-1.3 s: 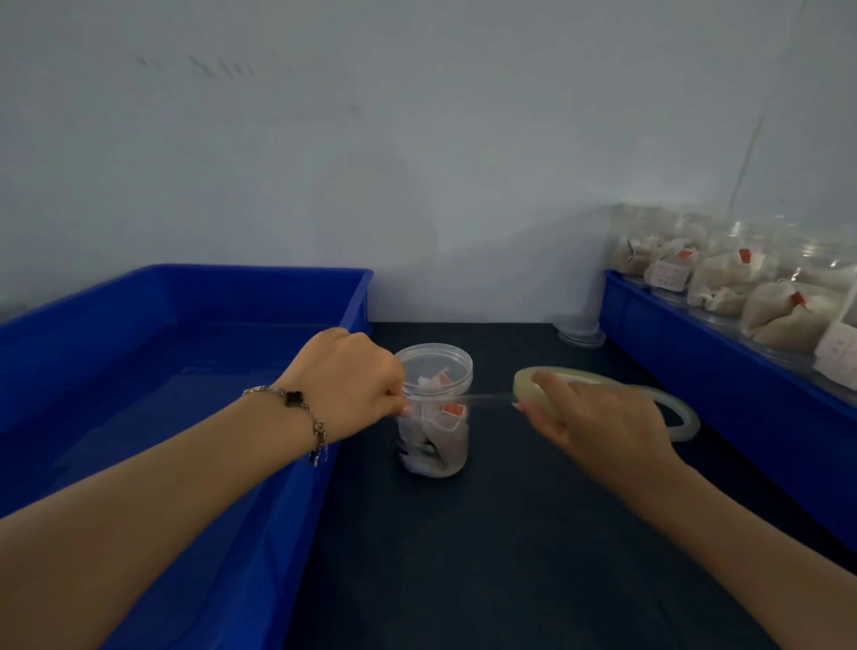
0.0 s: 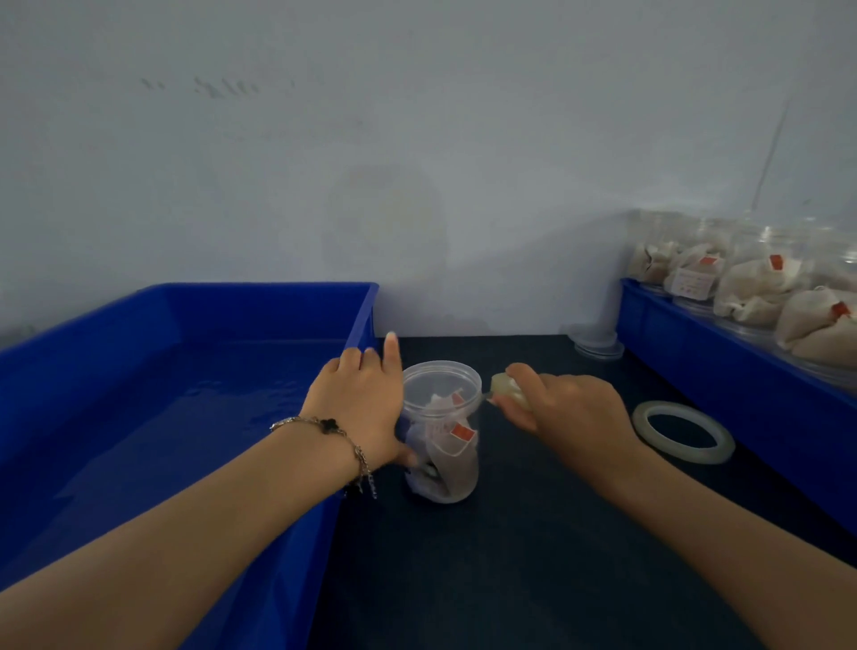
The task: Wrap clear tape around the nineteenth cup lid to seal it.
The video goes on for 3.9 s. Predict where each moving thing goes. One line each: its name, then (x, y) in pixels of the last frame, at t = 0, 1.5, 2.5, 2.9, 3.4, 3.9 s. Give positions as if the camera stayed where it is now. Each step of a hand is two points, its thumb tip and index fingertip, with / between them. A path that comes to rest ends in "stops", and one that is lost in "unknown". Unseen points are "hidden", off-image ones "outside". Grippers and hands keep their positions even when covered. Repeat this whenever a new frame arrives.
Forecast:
clear lidded plastic cup of tea bags: (441, 432) (438, 453) (436, 457) (433, 446) stops
large yellowish roll of clear tape: (520, 389) (542, 401) (492, 402) (515, 413) (451, 364) (462, 373)
left hand: (438, 447)/(401, 336) (430, 426)/(472, 390) (485, 430)/(472, 366) (431, 432)/(467, 375) (431, 427)/(468, 375) (459, 395)/(454, 340)
right hand: (496, 394)/(526, 390) (509, 455)/(513, 412) (504, 438)/(472, 393) (513, 428)/(517, 409) (458, 386)/(450, 352) (477, 416)/(458, 361)

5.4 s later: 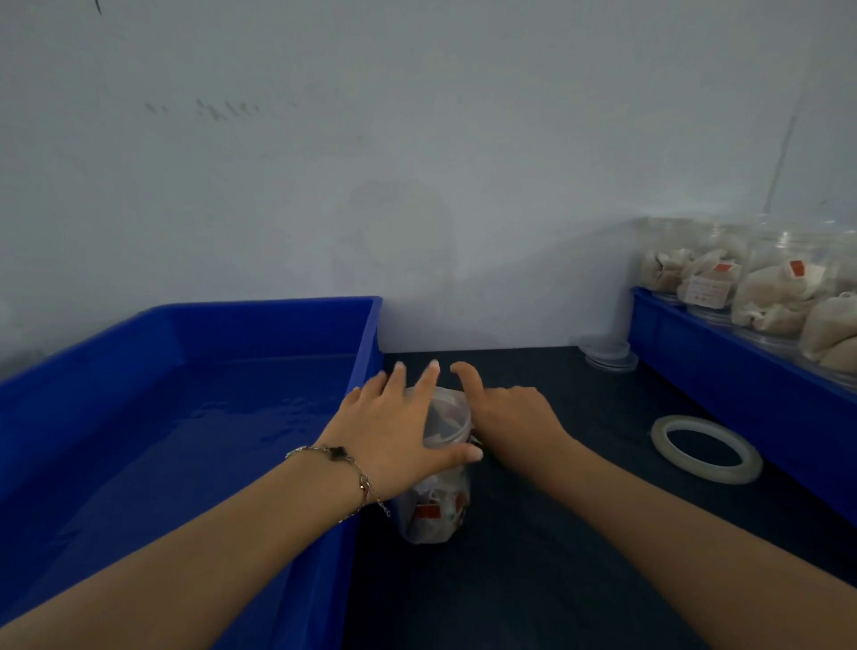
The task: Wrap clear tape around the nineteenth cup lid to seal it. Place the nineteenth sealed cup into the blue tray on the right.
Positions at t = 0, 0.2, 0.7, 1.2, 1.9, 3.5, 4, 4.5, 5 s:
clear lidded plastic cup of tea bags: (433, 472) (433, 480) (427, 478) (428, 484) (495, 564) (684, 250) outside outside outside
large yellowish roll of clear tape: hidden (492, 426) (498, 449) (549, 403) hidden (572, 465) (572, 465) hidden hidden
left hand: (482, 449)/(449, 366) (467, 453)/(466, 379) (488, 463)/(455, 411) (480, 439)/(458, 387) (547, 506)/(523, 451) (664, 281)/(677, 151) outside outside outside
right hand: (463, 411)/(453, 354) (465, 427)/(458, 384) (468, 450)/(454, 395) (480, 421)/(460, 384) (544, 373)/(529, 366) (691, 242)/(670, 158) outside outside outside

